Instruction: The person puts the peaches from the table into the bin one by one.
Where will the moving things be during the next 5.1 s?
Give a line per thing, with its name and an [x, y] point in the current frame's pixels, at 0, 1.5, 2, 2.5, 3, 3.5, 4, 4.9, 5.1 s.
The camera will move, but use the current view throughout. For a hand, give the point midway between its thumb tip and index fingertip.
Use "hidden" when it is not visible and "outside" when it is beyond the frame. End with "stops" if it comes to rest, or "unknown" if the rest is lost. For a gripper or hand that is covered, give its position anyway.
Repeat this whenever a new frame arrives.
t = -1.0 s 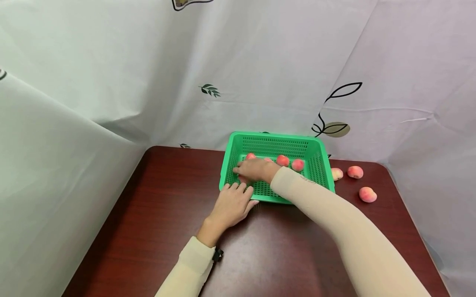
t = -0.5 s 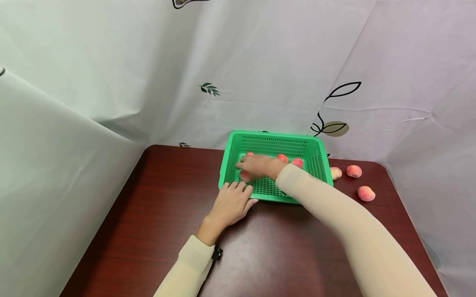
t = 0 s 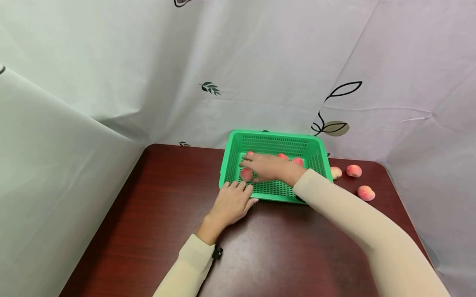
right hand: [243, 175] [283, 174] [304, 175] [330, 177] [346, 179] [352, 186] [354, 192] stops

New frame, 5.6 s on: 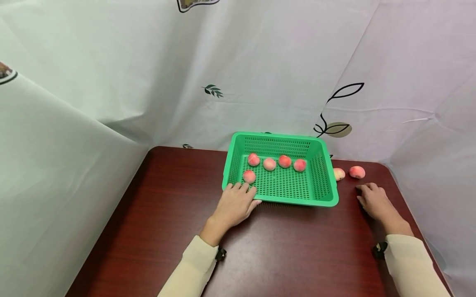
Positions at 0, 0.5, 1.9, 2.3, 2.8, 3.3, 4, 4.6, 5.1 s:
red-pink peach: hidden [369, 192] [337, 161] [321, 156] [304, 157] [294, 161] [280, 167] [274, 170] [267, 175]
right hand: [360, 194] [363, 192] [325, 161] [309, 158] [294, 160] [283, 164] [272, 174] [266, 177] [262, 183]

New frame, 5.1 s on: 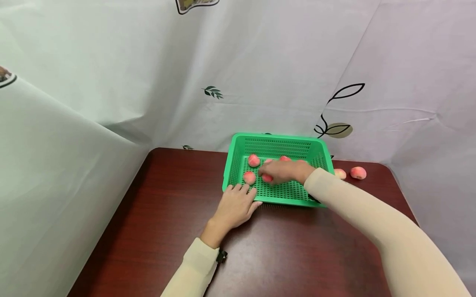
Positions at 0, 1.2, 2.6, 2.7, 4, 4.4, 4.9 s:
right hand: [262, 184] [258, 184] [276, 157] [284, 153] [337, 157] [337, 163] [326, 170]

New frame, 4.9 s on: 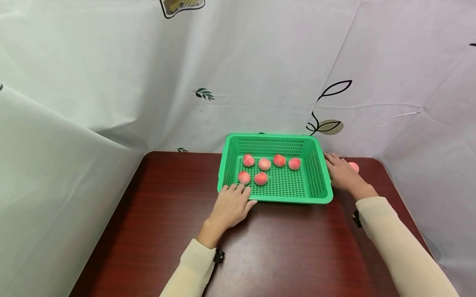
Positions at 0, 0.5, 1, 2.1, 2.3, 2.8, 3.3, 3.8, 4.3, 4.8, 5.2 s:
yellow-pink peach: hidden hidden hidden [343, 162] [343, 157] [325, 155] [305, 159] [292, 163] [285, 169] [283, 171] [278, 171]
right hand: [319, 167] [317, 169] [322, 172] [336, 162] [335, 158] [318, 154] [296, 161] [284, 168] [277, 178] [277, 179] [272, 176]

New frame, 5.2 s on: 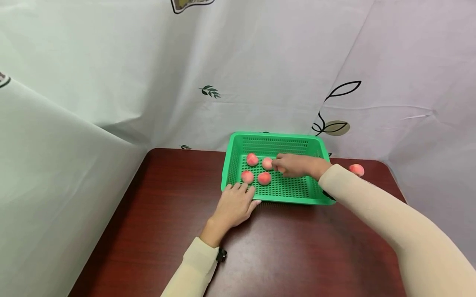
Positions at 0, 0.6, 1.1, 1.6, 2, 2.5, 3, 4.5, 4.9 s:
yellow-pink peach: [283, 171] [279, 175] [280, 177] [280, 178] [281, 178] stops
right hand: [276, 176] [274, 178] [273, 179] [273, 179] [271, 178] [272, 178] [273, 181] [309, 159] [324, 158]

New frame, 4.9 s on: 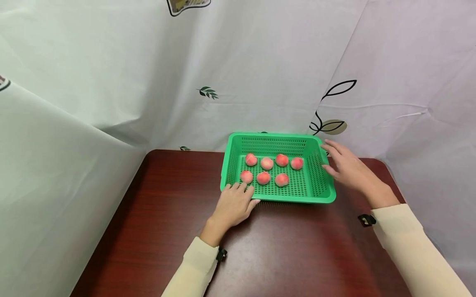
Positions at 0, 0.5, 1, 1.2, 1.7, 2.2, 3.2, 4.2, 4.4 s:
right hand: [322, 157] [342, 156] [348, 161] [348, 163] [347, 163] [347, 169] [353, 171] [347, 166] [345, 164]

